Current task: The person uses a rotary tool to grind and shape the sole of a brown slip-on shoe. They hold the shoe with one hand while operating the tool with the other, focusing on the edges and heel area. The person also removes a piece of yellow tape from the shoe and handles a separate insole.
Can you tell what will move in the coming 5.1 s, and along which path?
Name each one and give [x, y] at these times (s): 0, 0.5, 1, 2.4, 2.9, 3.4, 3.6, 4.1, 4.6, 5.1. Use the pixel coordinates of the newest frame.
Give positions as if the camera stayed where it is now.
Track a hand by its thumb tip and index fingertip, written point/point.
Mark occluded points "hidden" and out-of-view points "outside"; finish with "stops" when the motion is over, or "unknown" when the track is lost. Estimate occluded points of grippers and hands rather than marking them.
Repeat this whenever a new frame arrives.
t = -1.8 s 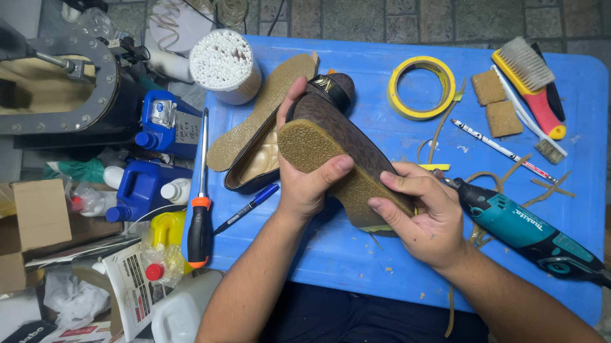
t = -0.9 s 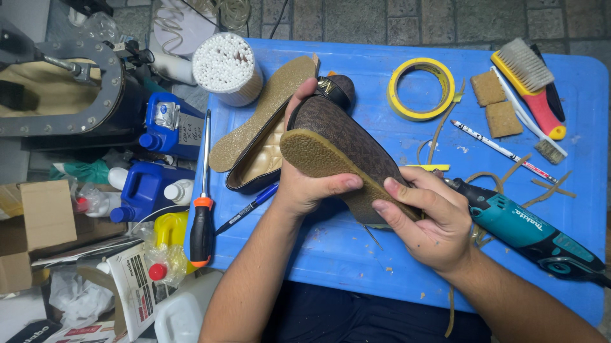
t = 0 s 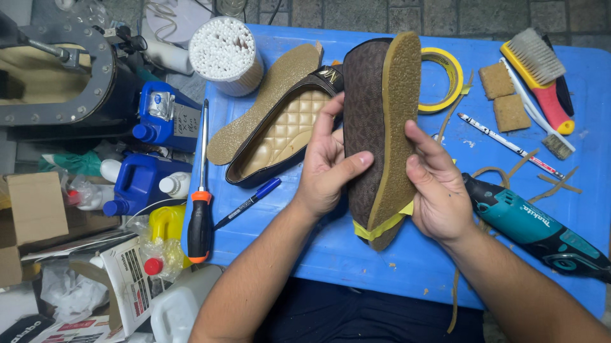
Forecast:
brown slip-on shoe with taped-on rubber sole: [380, 138] [388, 124] [394, 126] [375, 125] [383, 130] [377, 131] [364, 146] [369, 134] [383, 167] [384, 172]
teal and black rotary tool: [530, 226] [530, 226] [530, 226] [530, 226] [530, 226] [530, 226] [530, 226] [530, 226] [530, 226] [526, 212]
left hand: [366, 157]/[348, 92] [388, 170]/[388, 113] [394, 181]/[394, 120] [371, 161]/[370, 131] [370, 156]/[372, 135] [375, 165]/[366, 125] [361, 158]/[340, 111] [345, 150]/[286, 75] [338, 218]/[323, 164] [363, 227]/[341, 178]
right hand: [412, 161]/[408, 124] [433, 165]/[423, 105] [428, 168]/[427, 106] [399, 181]/[416, 124] [377, 196]/[427, 127] [371, 196]/[411, 126] [384, 208]/[422, 126] [395, 191]/[422, 141] [416, 175]/[412, 156] [501, 231]/[528, 182]

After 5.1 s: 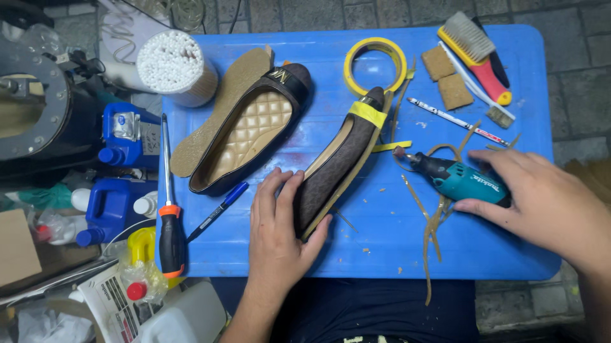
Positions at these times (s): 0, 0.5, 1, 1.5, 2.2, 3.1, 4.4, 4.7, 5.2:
brown slip-on shoe with taped-on rubber sole: [341, 164] [331, 170] [331, 170] [335, 170] [348, 184] [330, 180] [333, 182] stops
teal and black rotary tool: [468, 183] [499, 191] [483, 196] [501, 179] [459, 188] [462, 154] [443, 160] stops
left hand: [327, 218]/[297, 173] [445, 291]/[423, 230] [459, 284]/[442, 219] [364, 133]/[395, 98] [373, 150]/[370, 94] [357, 143]/[374, 129] [363, 138]/[377, 131] [366, 138]/[373, 134] [366, 137]/[368, 134]
right hand: [457, 205]/[475, 156] [498, 185]/[470, 166] [497, 173]/[457, 147] [469, 204]/[472, 148] [442, 217]/[430, 166] [446, 184]/[434, 136] [434, 190]/[418, 141] [429, 187]/[419, 139] [429, 186]/[420, 136]

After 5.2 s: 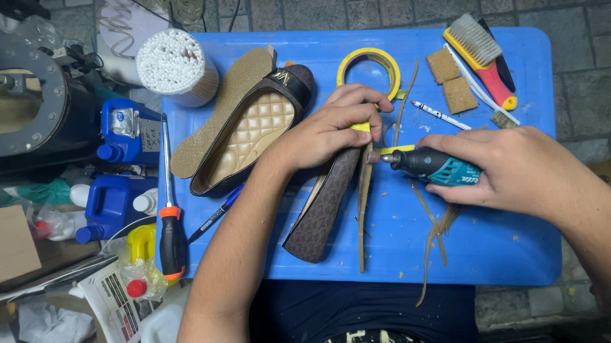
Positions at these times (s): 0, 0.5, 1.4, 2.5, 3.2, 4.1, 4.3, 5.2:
teal and black rotary tool: [449, 168] [449, 168] [446, 179] [457, 178] [453, 177] [447, 184] [447, 180] [445, 187]
left hand: [368, 145]/[371, 140] [368, 144]/[372, 139] [370, 141]/[372, 138] [366, 146]/[369, 135] [364, 161]/[368, 151] [359, 171]/[370, 159] stops
right hand: [433, 194]/[424, 142] [434, 192]/[426, 143] [427, 202]/[422, 155] [438, 203]/[436, 154] [439, 198]/[427, 151] [437, 205]/[419, 161] [435, 200]/[422, 154] [441, 208]/[418, 167]

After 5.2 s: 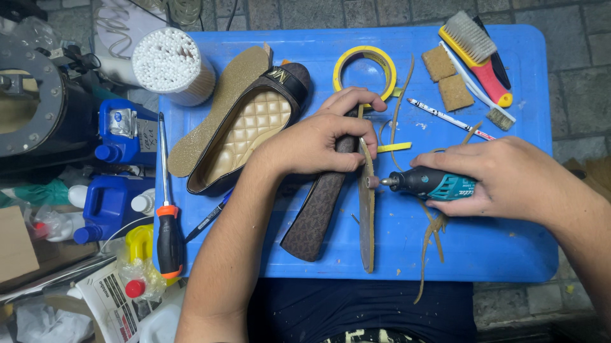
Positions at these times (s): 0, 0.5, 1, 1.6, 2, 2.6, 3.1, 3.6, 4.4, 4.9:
teal and black rotary tool: [443, 185] [441, 183] [443, 180] [441, 192] [459, 195] [444, 189] [442, 198] [444, 187] [443, 193] [442, 208]
right hand: [439, 206]/[416, 165] [428, 205]/[416, 159] [433, 203]/[419, 156] [429, 212]/[415, 170] [445, 217]/[434, 175] [435, 212]/[417, 165] [436, 221]/[414, 176] [435, 210]/[418, 165] [437, 216]/[416, 173] [437, 227]/[415, 188]

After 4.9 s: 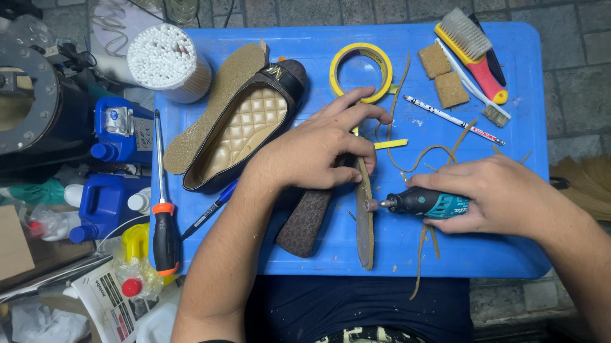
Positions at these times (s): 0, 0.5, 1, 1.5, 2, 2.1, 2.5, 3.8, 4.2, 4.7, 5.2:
brown slip-on shoe with taped-on rubber sole: [320, 195] [318, 204] [318, 204] [318, 204] [318, 204] [318, 204] [317, 204] [316, 213] stops
teal and black rotary tool: [437, 204] [452, 197] [436, 204] [436, 206] [437, 206] [436, 211] [438, 203] [436, 224] [436, 222] [438, 226] [437, 240]
left hand: [353, 179]/[364, 169] [349, 204]/[363, 185] [351, 203]/[362, 185] [352, 200]/[366, 185] [352, 201]/[366, 187] [352, 199]/[367, 187] [351, 199]/[365, 186] [354, 206]/[368, 194] stops
right hand: [433, 223]/[410, 184] [446, 220]/[423, 178] [435, 223]/[411, 181] [433, 227]/[409, 182] [436, 225]/[410, 183] [433, 233]/[405, 191] [437, 224]/[409, 179] [434, 245]/[406, 203] [431, 243]/[408, 199] [439, 248]/[413, 206] [437, 258]/[408, 222]

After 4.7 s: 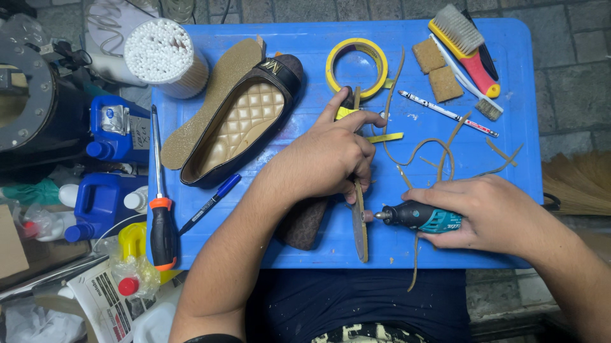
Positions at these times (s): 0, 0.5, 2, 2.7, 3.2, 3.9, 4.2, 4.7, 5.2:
teal and black rotary tool: [432, 218] [432, 232] [431, 246] [425, 262] [430, 232] [429, 241] [429, 232] [431, 239] [438, 223]
left hand: [350, 201]/[364, 190] [348, 201]/[364, 190] [346, 200]/[363, 186] [347, 200]/[366, 187] [345, 199]/[364, 186] [346, 198]/[362, 185] [345, 196]/[363, 186] [345, 197]/[362, 187] [346, 186]/[382, 137]
right hand: [434, 241]/[408, 199] [432, 250]/[404, 215] [431, 262]/[403, 223] [429, 281]/[401, 238] [424, 252]/[406, 207] [432, 258]/[410, 218] [427, 253]/[410, 207] [435, 261]/[409, 213] [431, 243]/[414, 195]

